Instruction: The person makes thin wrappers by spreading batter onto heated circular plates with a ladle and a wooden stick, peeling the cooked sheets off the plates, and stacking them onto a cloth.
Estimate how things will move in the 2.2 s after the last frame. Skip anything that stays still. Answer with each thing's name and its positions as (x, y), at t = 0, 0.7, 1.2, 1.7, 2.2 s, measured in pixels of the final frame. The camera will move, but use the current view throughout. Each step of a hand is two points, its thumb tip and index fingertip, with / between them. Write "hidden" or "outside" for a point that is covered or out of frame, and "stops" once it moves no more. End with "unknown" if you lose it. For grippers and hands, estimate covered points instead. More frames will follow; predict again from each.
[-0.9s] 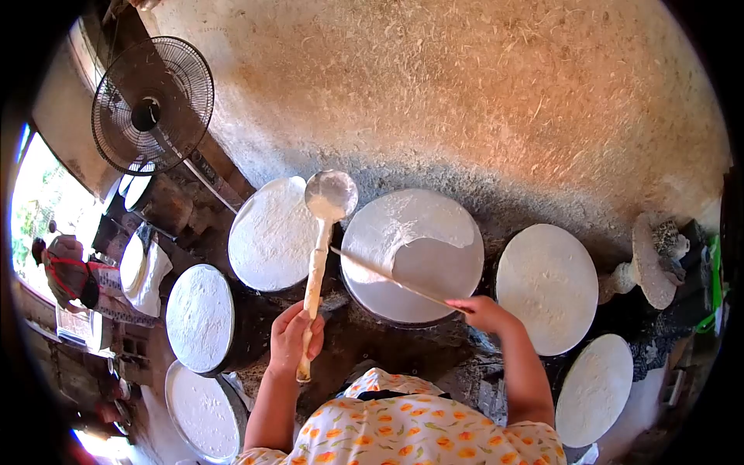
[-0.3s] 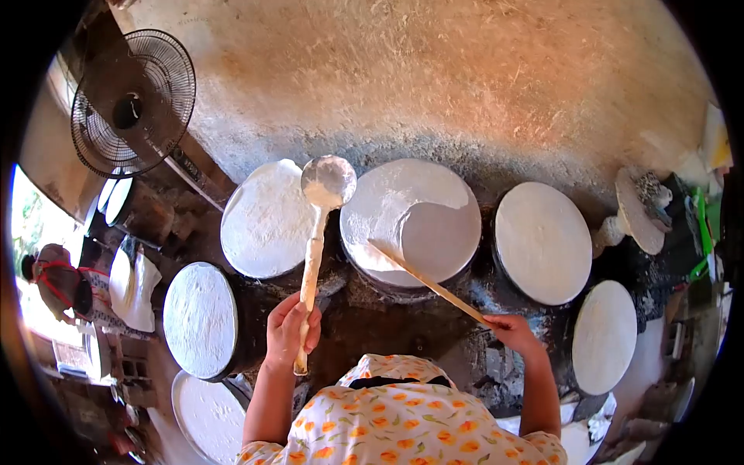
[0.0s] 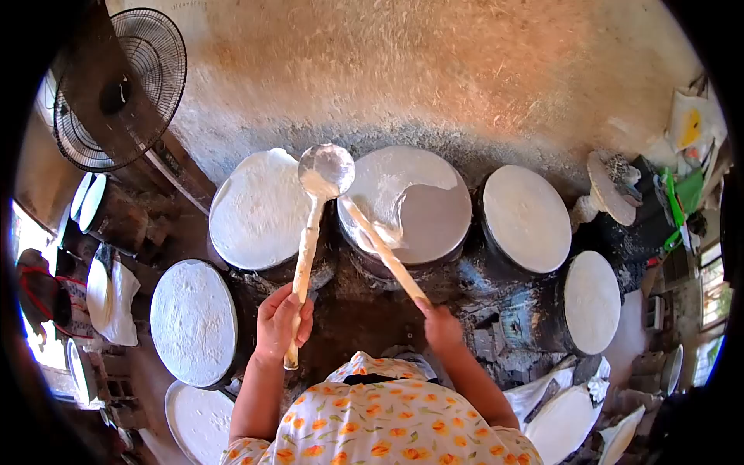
metal ladle with wooden handle: (308, 246) (304, 261) (328, 239) (330, 232) (325, 239)
flat wooden spreading stick: (387, 256) (431, 276) (436, 279) (449, 251) (467, 190)
left hand: (295, 294)/(310, 291) (290, 307)/(305, 302) (313, 288)/(327, 285) (321, 280)/(333, 273) (319, 293)/(330, 283)
right hand: (433, 323)/(423, 302) (452, 348)/(446, 330) (464, 344)/(456, 328) (478, 311)/(471, 295) (488, 255)/(485, 236)

